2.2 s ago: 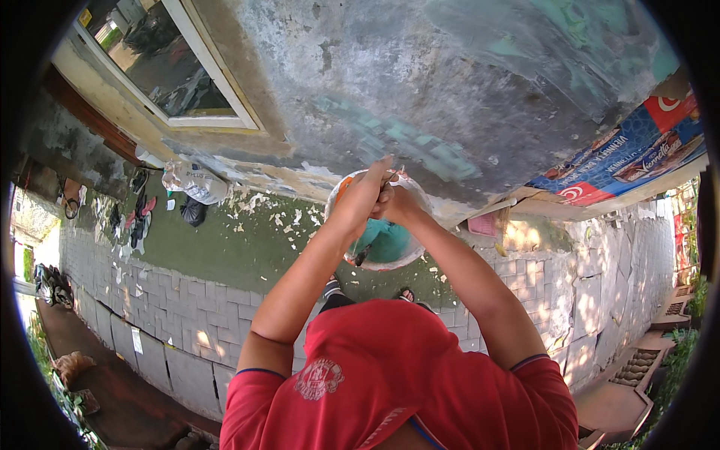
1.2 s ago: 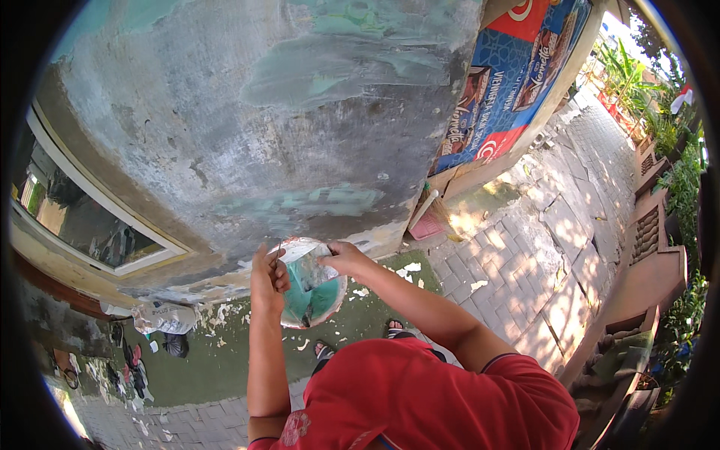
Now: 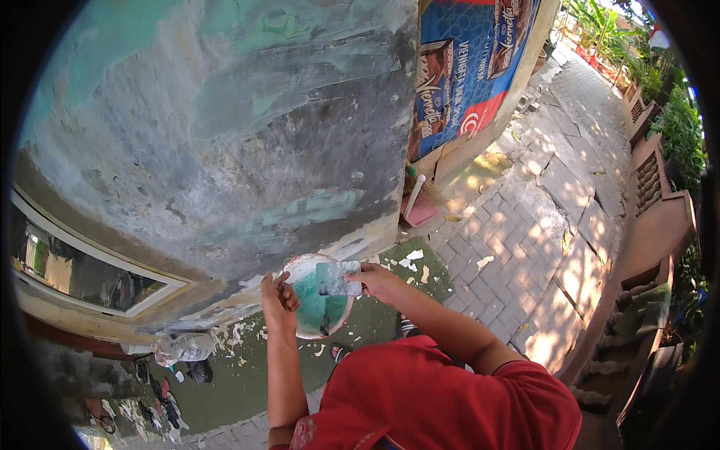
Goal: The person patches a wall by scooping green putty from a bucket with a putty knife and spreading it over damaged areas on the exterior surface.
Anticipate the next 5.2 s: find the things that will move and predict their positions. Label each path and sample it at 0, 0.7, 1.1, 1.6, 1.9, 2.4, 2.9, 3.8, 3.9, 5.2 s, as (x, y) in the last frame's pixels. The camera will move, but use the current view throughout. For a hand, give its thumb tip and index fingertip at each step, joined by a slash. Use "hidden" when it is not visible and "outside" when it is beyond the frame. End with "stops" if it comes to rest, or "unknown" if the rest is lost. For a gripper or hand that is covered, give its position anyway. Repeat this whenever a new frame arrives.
bucket of green putty: (314, 298) (315, 302) (310, 312) (317, 294) (332, 278) (334, 281) (333, 270) (332, 277) (334, 275) (287, 296)
flat putty knife: (338, 279) (352, 262) (391, 211) (326, 295) (322, 285) (327, 287) (317, 286) (320, 290) (322, 287) (388, 176)
left hand: (267, 272)/(289, 275) (268, 285)/(288, 287) (265, 300)/(283, 303) (273, 285)/(300, 286) (285, 263)/(315, 266) (292, 258)/(320, 264) (284, 258)/(315, 260) (278, 261)/(311, 263) (278, 260)/(311, 262) (246, 281)/(264, 288)
right hand: (347, 275)/(343, 271) (363, 262)/(359, 257) (395, 213)/(395, 210) (335, 290)/(339, 288) (332, 286)/(331, 286) (334, 286)/(336, 285) (324, 290)/(325, 290) (324, 285)/(331, 283) (326, 284)/(333, 282) (372, 183)/(383, 177)

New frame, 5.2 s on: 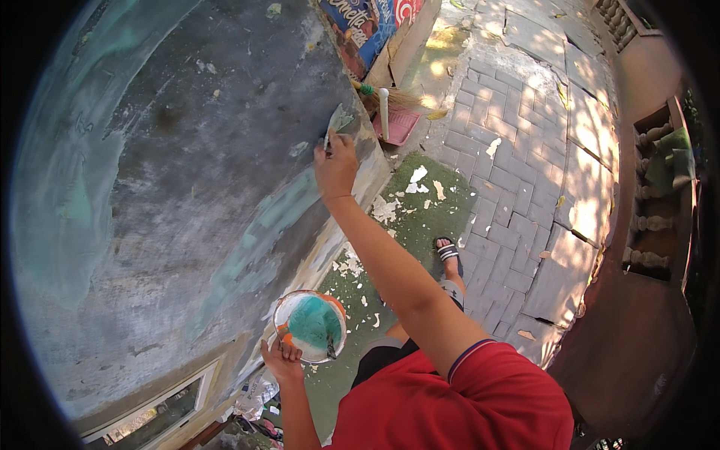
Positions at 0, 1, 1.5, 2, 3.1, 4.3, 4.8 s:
bucket of green putty: (311, 326) (329, 313) (331, 315) (334, 308) (329, 312) (309, 323) (307, 327)
flat putty knife: (336, 124) (321, 139) (321, 143) (341, 138) (335, 144) (323, 136) (268, 159)
left hand: (262, 341)/(284, 335) (278, 326)/(299, 326) (282, 326)/(302, 326) (287, 323)/(306, 321) (288, 324)/(305, 322) (268, 330)/(284, 328) (266, 332)/(282, 331)
right hand: (321, 146)/(330, 130) (318, 163)/(325, 143) (321, 165)/(329, 145) (340, 157)/(345, 143) (330, 161)/(340, 140) (315, 159)/(325, 139) (268, 194)/(274, 157)

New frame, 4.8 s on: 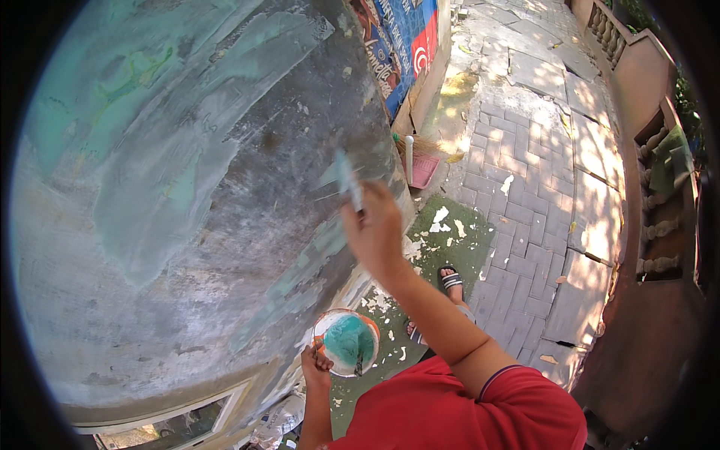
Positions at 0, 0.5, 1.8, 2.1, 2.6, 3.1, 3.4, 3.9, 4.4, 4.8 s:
bucket of green putty: (345, 343) (341, 350) (337, 354) (335, 358) (339, 356) (343, 351) (338, 354) (335, 352) (352, 328) (362, 308)
flat putty knife: (348, 178) (285, 228) (302, 197) (338, 124) (387, 96) (380, 125) (285, 194) (359, 116) (363, 271) hidden
left hand: (305, 346)/(320, 346) (301, 351)/(315, 350) (301, 357)/(311, 356) (303, 360)/(312, 360) (300, 366)/(309, 364) (302, 357)/(315, 355) (304, 356)/(315, 355) (300, 356)/(309, 356) (309, 327)/(332, 322) (314, 300)/(345, 297)
right hand: (346, 205)/(352, 177) (287, 258)/(290, 226) (305, 227)/(310, 193) (330, 149)/(340, 128) (376, 119)/(385, 93) (373, 142)/(382, 115) (288, 227)/(289, 199) (354, 144)/(361, 121) (373, 279)/(379, 274) (361, 295)/(365, 297)

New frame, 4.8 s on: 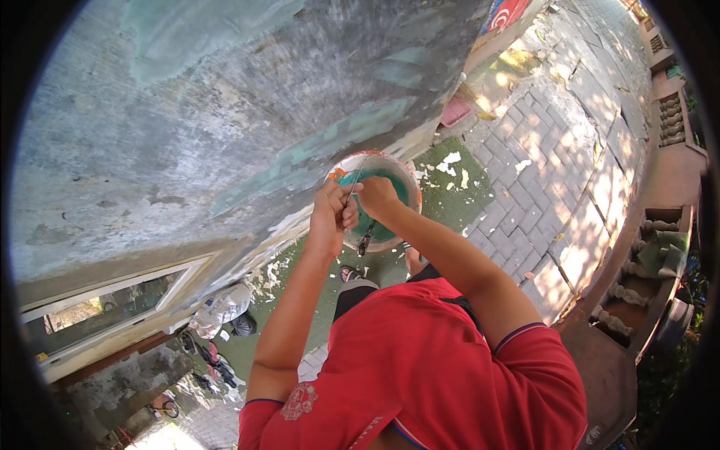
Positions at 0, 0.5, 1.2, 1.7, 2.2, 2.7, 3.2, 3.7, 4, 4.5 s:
bucket of green putty: (377, 206) (371, 207) (373, 199) (353, 222) (316, 258) (289, 285) (288, 297) (288, 289) (288, 292) (288, 297)
flat putty knife: hidden hidden (378, 189) (493, 22) (506, 28) (508, 17) (504, 6) (453, 21) (396, 18) (457, 19)
left hand: (329, 180)/(362, 189) (330, 168)/(361, 181) (326, 161)/(357, 173) (298, 204)/(326, 211) (273, 251)/(289, 254) (247, 282)/(261, 283) (250, 293)/(264, 294) (250, 290)/(262, 291) (252, 292)/(262, 293) (256, 296)/(266, 298)
right hand: (364, 197)/(367, 199) (357, 206)/(359, 209) (379, 190)/(380, 186) (491, 37)/(495, 31) (492, 33)/(509, 16) (491, 26)/(513, 7) (498, 17)/(513, 2) (443, 55)/(466, 23) (378, 48)/(397, 18) (440, 40)/(460, 19)

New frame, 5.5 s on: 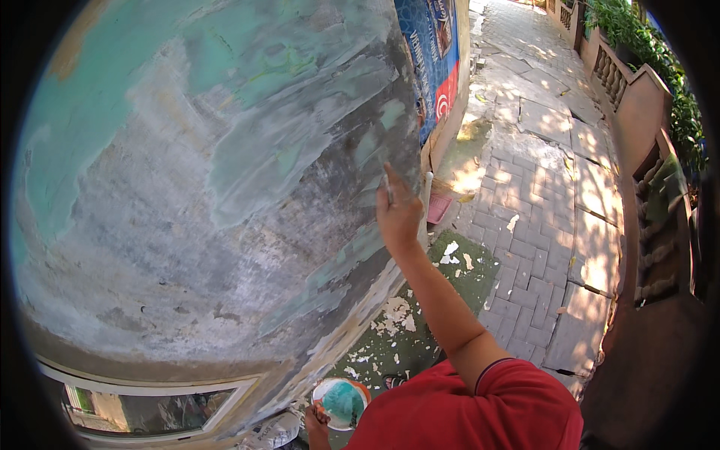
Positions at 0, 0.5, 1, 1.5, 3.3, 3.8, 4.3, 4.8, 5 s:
bucket of green putty: (340, 404) (346, 393) (353, 352) (364, 334) (359, 332) (349, 381) (338, 398) (338, 408) (340, 410)
flat putty knife: (387, 180) (319, 242) (363, 335) hidden (403, 202) (345, 183) (337, 188) (344, 165) (355, 179)
left hand: (311, 405)/(317, 408) (322, 389)/(329, 390) (326, 350)/(348, 352) (334, 321)/(362, 324) (309, 339)/(336, 335) (307, 380)/(325, 380) (301, 402)/(316, 402) (302, 409)/(314, 411) (303, 410)/(315, 411)
right hand: (386, 188)/(387, 165) (325, 266)/(323, 245) (368, 334)/(372, 330) (365, 324)/(370, 324) (417, 200)/(410, 195) (351, 211)/(354, 182) (338, 215)/(339, 185) (345, 192)/(347, 165) (362, 201)/(365, 175)

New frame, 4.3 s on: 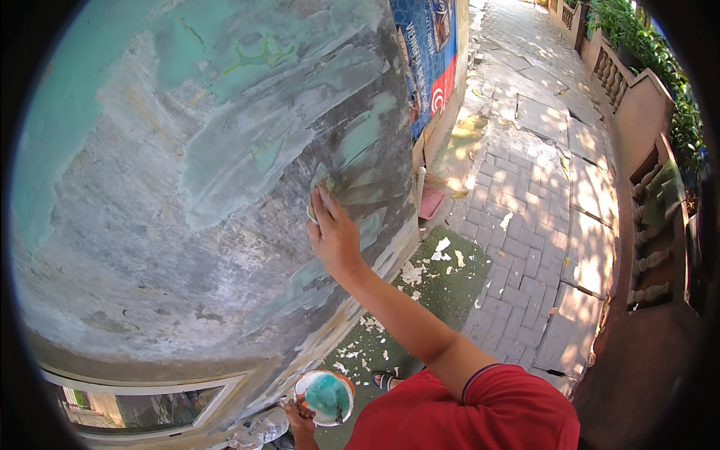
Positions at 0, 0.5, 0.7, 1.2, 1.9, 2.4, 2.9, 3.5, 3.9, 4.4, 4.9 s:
bucket of green putty: (324, 397) (325, 406) (326, 408) (325, 405) (325, 408) (326, 406) (324, 400) (331, 385) (333, 385) (329, 392) (323, 403)
flat putty knife: (319, 187) (327, 163) (337, 178) (288, 228) (307, 218) (342, 188) (424, 137) (420, 144) (391, 169) (319, 211) (379, 173)
left hand: (288, 401)/(302, 401) (289, 408)/(301, 410) (290, 408)/(302, 410) (292, 410)/(302, 411) (292, 411)/(303, 411) (293, 410)/(303, 410) (294, 404)/(303, 405) (298, 393)/(307, 392) (300, 392)/(308, 392) (300, 396)/(309, 397) (297, 406)/(305, 407)
right hand: (320, 215)/(321, 184) (328, 192)/(330, 163) (345, 202)/(348, 173) (295, 249)/(291, 225) (318, 237)/(315, 212) (339, 214)/(342, 192) (415, 149)/(424, 133) (411, 154)/(420, 139) (388, 189)/(395, 167) (317, 236)/(319, 214) (368, 186)/(373, 167)

